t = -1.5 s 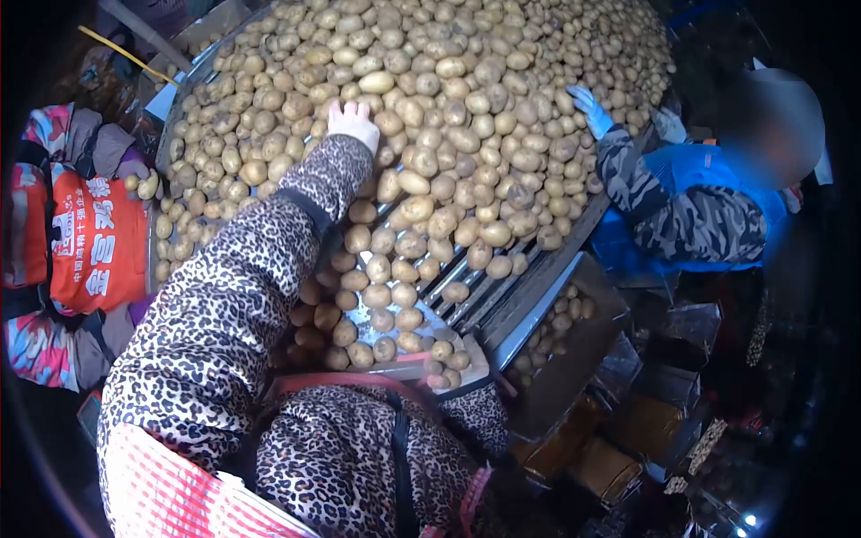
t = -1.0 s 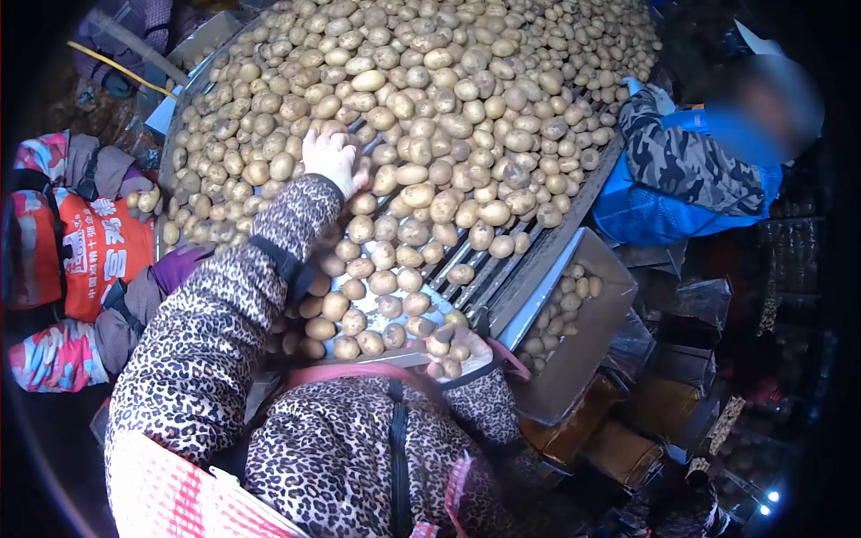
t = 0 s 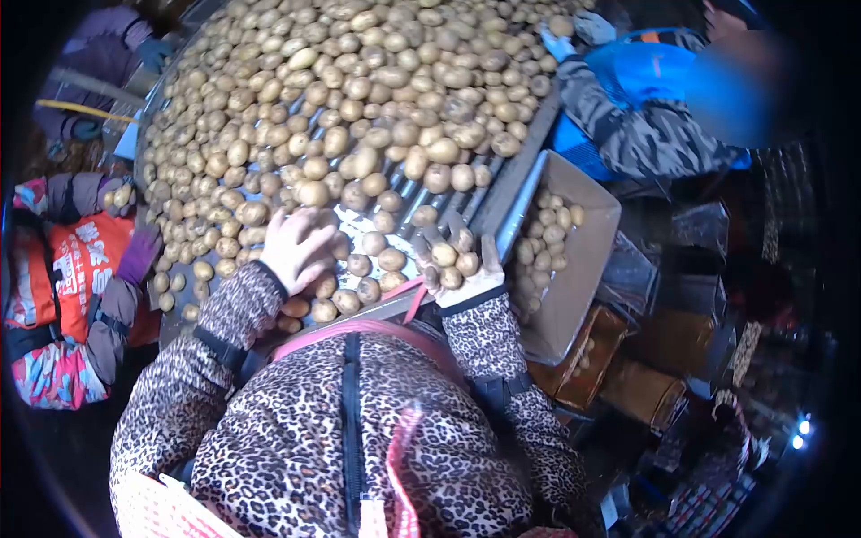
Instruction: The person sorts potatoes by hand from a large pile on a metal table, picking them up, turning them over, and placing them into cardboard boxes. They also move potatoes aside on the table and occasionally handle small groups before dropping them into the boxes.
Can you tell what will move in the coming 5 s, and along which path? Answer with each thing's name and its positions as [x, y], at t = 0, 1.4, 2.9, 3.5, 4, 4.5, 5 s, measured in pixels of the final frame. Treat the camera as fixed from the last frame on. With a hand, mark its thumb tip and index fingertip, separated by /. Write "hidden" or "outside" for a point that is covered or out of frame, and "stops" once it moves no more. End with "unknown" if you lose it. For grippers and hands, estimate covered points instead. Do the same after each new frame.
oblong yellow potato: hidden hidden hidden [222, 218] [222, 218] [223, 204] [121, 320]
left hand: [322, 268]/[334, 229] [333, 330]/[341, 306] [269, 337]/[264, 316] [262, 325]/[258, 306] [270, 325]/[266, 308] [257, 330]/[253, 311] [250, 257]/[260, 235]
right hand: [490, 234]/[451, 216] [474, 254]/[469, 221] [328, 224]/[324, 192] [395, 192]/[400, 146] [349, 258]/[338, 223] [296, 197]/[291, 174] [282, 217]/[296, 227]

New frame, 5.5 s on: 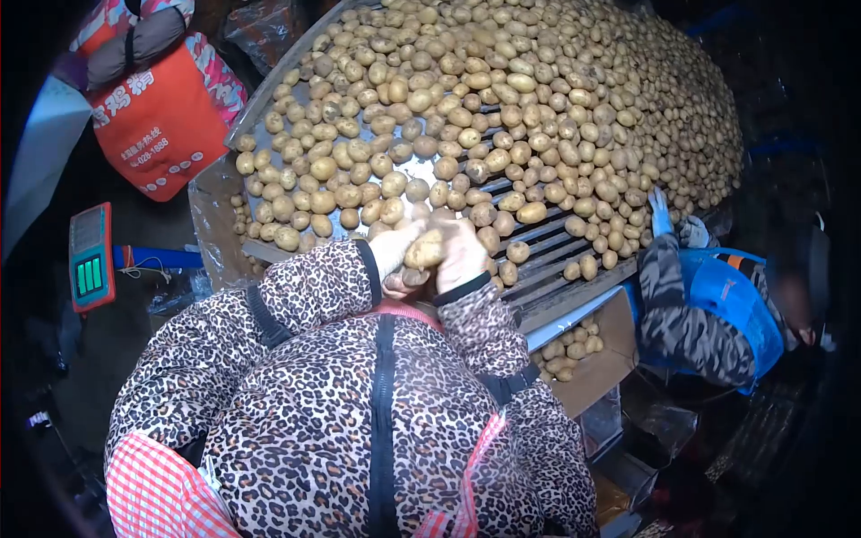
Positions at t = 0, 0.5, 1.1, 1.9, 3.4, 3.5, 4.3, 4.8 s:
large oval yellow potato: hidden hidden [484, 274] [580, 387] [528, 312] [529, 318] [475, 226] [442, 259]
left hand: [419, 216]/[428, 258] [448, 295]/[476, 287] [477, 258]/[489, 277] [418, 255]/[424, 246] [438, 217]/[437, 220] [429, 230]/[427, 231] [410, 233]/[416, 221] [433, 246]/[434, 232]
right hand: [438, 227]/[443, 217] [547, 282]/[540, 276] [521, 282]/[496, 259] [605, 374]/[595, 370] [562, 293]/[536, 281] [558, 291]/[534, 290] [464, 236]/[472, 214] [422, 268]/[446, 232]

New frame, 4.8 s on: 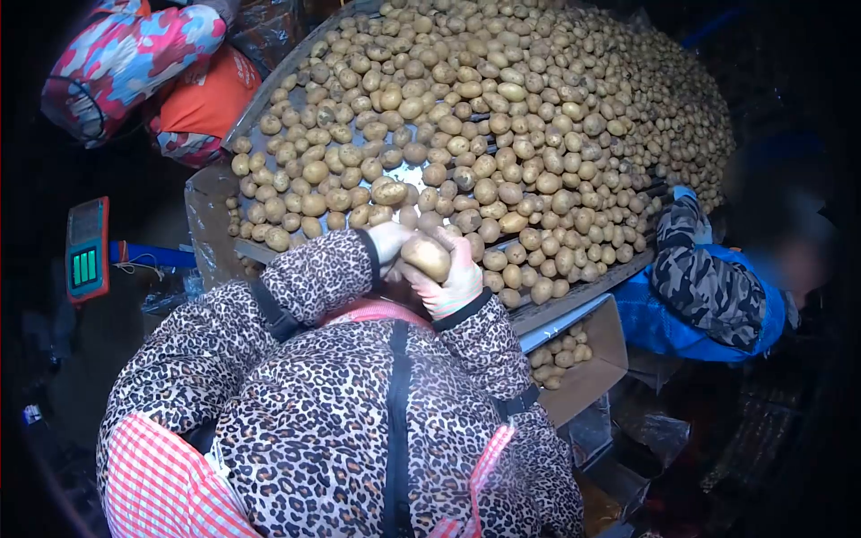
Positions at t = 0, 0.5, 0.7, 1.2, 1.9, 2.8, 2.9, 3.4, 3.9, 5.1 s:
large oval yellow potato: [426, 257] [443, 259] [431, 270] [455, 236] [436, 237] hidden hidden hidden hidden hidden
left hand: [420, 247]/[421, 235] [442, 279]/[457, 232] [434, 243]/[444, 220] [383, 211]/[403, 179] [355, 269]/[370, 239] [354, 292]/[375, 257] [354, 292]/[373, 256] [357, 292]/[375, 256] [397, 265]/[404, 250] [476, 198]/[475, 192]
right hand: [406, 265]/[431, 231] [443, 244]/[418, 244] [453, 247]/[422, 280] [460, 257]/[480, 236] [433, 296]/[457, 231] [403, 198]/[418, 165] [378, 214]/[387, 179] [514, 194]/[550, 185] [397, 271]/[399, 240] [493, 215]/[503, 209]

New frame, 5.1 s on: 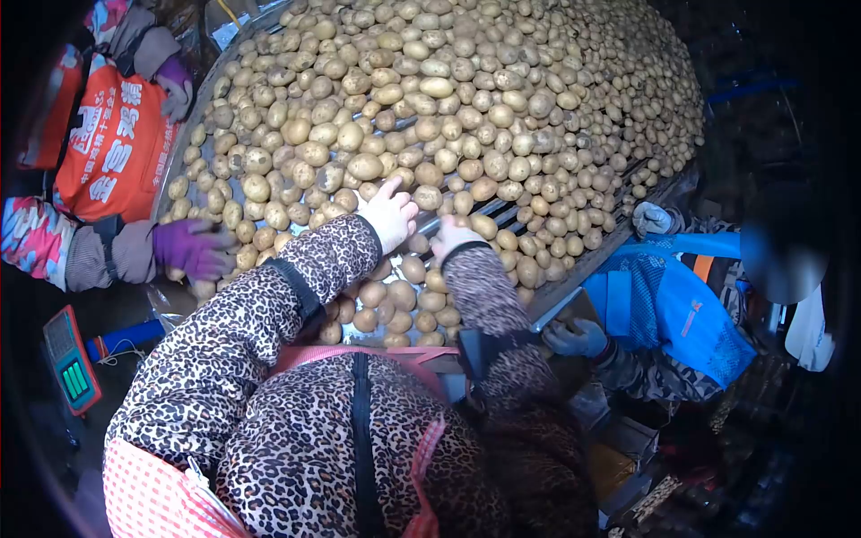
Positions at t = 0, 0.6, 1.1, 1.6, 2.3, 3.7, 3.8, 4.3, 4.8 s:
handful of small potatoes: hidden hidden [450, 283] [457, 385] [484, 421] [476, 403] [475, 392] [479, 413] [475, 407]
left hand: [410, 228]/[408, 220] [358, 150]/[375, 135] [293, 223]/[309, 199] [470, 278]/[490, 255] [506, 258]/[516, 249] [532, 338]/[536, 327] [517, 372]/[521, 363] [493, 247]/[508, 221] [498, 273]/[513, 266]
right hand: [433, 239]/[445, 225] [446, 192]/[455, 183] [468, 248]/[441, 251] [483, 372]/[466, 369] [510, 412]/[495, 417] [512, 393]/[494, 369] [509, 390]/[489, 367] [513, 404]/[497, 392] [508, 399]/[497, 381]

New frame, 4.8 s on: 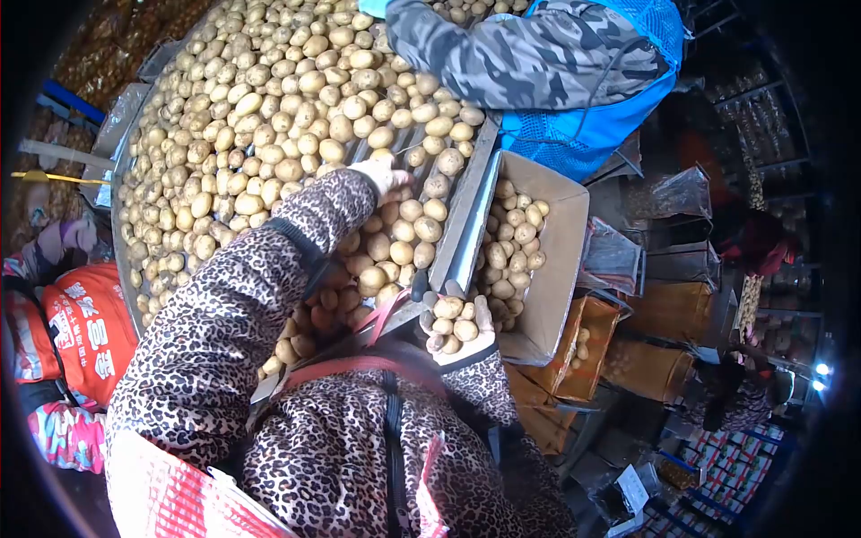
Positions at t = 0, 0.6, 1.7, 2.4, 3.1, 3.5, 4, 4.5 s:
handful of small potatoes: [452, 324] [489, 328] [612, 280] hidden hidden hidden hidden hidden
round yellow potato: hidden hidden hidden hidden hidden hidden [356, 215] [421, 245]
oval brownish potato: hidden hidden hidden hidden hidden hidden [236, 258] [384, 253]
left hand: [399, 193]/[410, 178] [389, 191]/[408, 175] [409, 263]/[415, 253] [271, 310]/[265, 276] [258, 351]/[253, 334] [290, 258]/[283, 234] [214, 250]/[230, 231] [297, 232]/[292, 202]
right hand: [484, 297]/[452, 285] [524, 311]/[496, 286] [626, 284]/[622, 275] [383, 227]/[382, 205] [334, 251]/[336, 215] [336, 257]/[336, 217] [349, 187]/[332, 206] [446, 217]/[400, 222]

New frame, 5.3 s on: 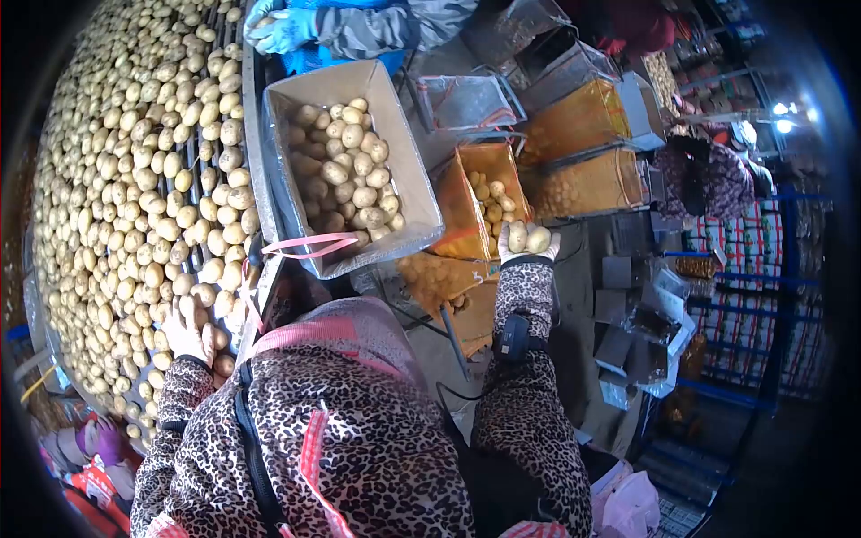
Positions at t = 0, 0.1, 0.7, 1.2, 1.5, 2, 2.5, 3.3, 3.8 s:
round blemished potato: hidden hidden hidden hidden hidden hidden hidden [217, 284] [189, 343]
left hand: [204, 330]/[186, 297] [204, 329]/[185, 296] [211, 315]/[196, 280] [188, 388]/[165, 369] [197, 394]/[170, 384] [218, 391]/[194, 383] [219, 393]/[198, 387] [227, 349]/[198, 327] [199, 369]/[174, 347]
right hand: [560, 233]/[538, 239] [560, 224]/[536, 227] [454, 175]/[447, 176] [185, 253]/[173, 217] [203, 331]/[175, 309] [146, 346]/[129, 327] [138, 213]/[136, 190] [194, 273]/[192, 282] [190, 348]/[167, 310]

